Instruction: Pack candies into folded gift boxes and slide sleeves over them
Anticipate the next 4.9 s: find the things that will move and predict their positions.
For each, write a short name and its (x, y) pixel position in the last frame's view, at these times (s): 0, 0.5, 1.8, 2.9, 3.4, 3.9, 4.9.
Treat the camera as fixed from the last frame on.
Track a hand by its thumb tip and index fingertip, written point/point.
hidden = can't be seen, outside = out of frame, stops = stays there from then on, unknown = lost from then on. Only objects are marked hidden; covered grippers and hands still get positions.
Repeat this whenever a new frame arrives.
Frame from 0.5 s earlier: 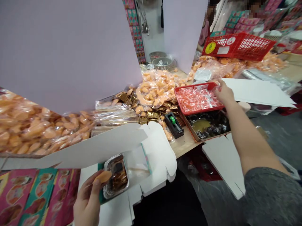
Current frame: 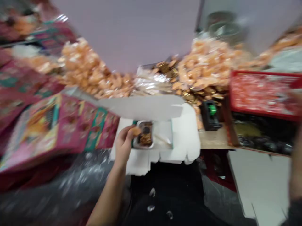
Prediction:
wrapped orange wing-shaped candy: (135, 132) (133, 135) (160, 135) stops
small white sachet: (237, 106) (169, 132) (146, 141) stops
left hand: (133, 133)/(134, 129) (126, 136)/(127, 133) (144, 153)/(145, 141) unknown

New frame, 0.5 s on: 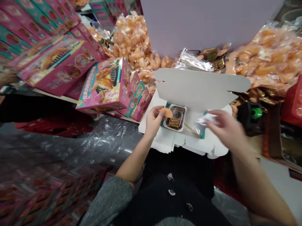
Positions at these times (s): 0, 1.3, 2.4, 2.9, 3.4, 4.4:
wrapped orange wing-shaped candy: (166, 112) (191, 121) stops
small white sachet: (206, 119) (176, 122) stops
left hand: (166, 110)/(164, 108) (174, 131)/(176, 122) unknown
right hand: (201, 119)/(202, 112) (192, 131)/(193, 123) (237, 88)/(233, 89) (256, 79)/(246, 81) unknown

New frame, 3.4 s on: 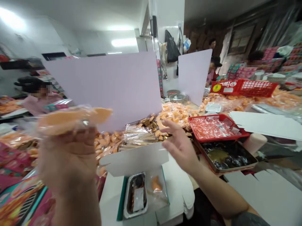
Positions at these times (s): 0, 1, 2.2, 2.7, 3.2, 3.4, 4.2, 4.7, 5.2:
teal and pink gift box: (144, 187) (144, 187) (144, 187) (144, 187) (146, 188) (145, 190) (144, 193) (144, 194) (147, 178)
wrapped orange drumstick candy: hidden (121, 193) (137, 194) (138, 192) (138, 192) (138, 192) (138, 192) (138, 192) hidden
wrapped orange candy: hidden (172, 176) (154, 192) (157, 186) (157, 186) (157, 186) (157, 186) (157, 186) hidden
right hand: (166, 140)/(165, 123) (169, 181)/(171, 177) (161, 211)/(158, 196) (174, 175)/(176, 165) (163, 173)/(166, 163) (163, 185)/(167, 171) (162, 176)/(167, 178) (163, 187)/(162, 176) (162, 184)/(162, 170)

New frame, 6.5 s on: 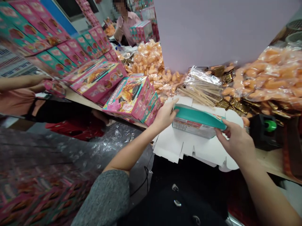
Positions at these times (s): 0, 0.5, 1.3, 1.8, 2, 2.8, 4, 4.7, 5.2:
teal and pink gift box: (198, 121) (205, 122) (207, 119) (206, 120) (200, 118) (211, 120) (197, 124) (197, 122) (132, 92)
left hand: (175, 113)/(177, 104) (203, 130)/(216, 118) (204, 127)/(215, 116) (204, 127)/(209, 126) (203, 127)/(206, 126) (208, 127)/(209, 115) (182, 128)/(183, 126) (189, 128)/(185, 118) (141, 118)/(132, 105)
right hand: (216, 130)/(222, 121) (239, 139)/(243, 130) (278, 145)/(270, 149) (226, 126)/(229, 115) (217, 124)/(223, 113) (267, 140)/(276, 137) (192, 127)/(201, 116) (196, 143)/(212, 132) (200, 154)/(198, 144)

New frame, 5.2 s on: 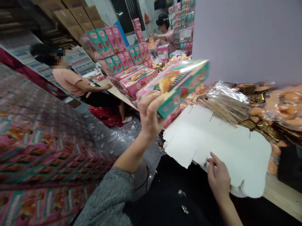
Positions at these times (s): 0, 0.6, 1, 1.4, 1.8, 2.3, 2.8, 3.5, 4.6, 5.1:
teal and pink gift box: (176, 85) (210, 134) (210, 137) (184, 110) (165, 105) (161, 105) stops
flat gift box blank, white inside: (217, 146) (217, 146) (217, 146) (217, 146) (217, 146) (217, 146) (217, 146) (203, 139) (191, 150) (242, 153)
pink gift box with roast chicken picture: (155, 94) (155, 94) (157, 95) (153, 84) (153, 88) (156, 82) stops
pink gift box with roast chicken picture: (167, 104) (167, 104) (164, 108) (161, 97) (161, 101) (163, 96) (160, 96) stops
left hand: (166, 110)/(163, 98) (175, 131)/(165, 120) (165, 107)/(145, 105) (160, 102)/(141, 97) (160, 101)/(135, 97) (157, 92)/(150, 85) (148, 102)/(139, 87) (179, 122)/(181, 125) unknown
right hand: (210, 163)/(211, 152) (225, 139)/(226, 138) (225, 140)/(229, 137) (199, 108)/(203, 107) (171, 101)/(171, 100) (198, 152)/(198, 142) (188, 162)/(184, 153) (196, 175)/(193, 161) (217, 120)/(211, 121) unknown

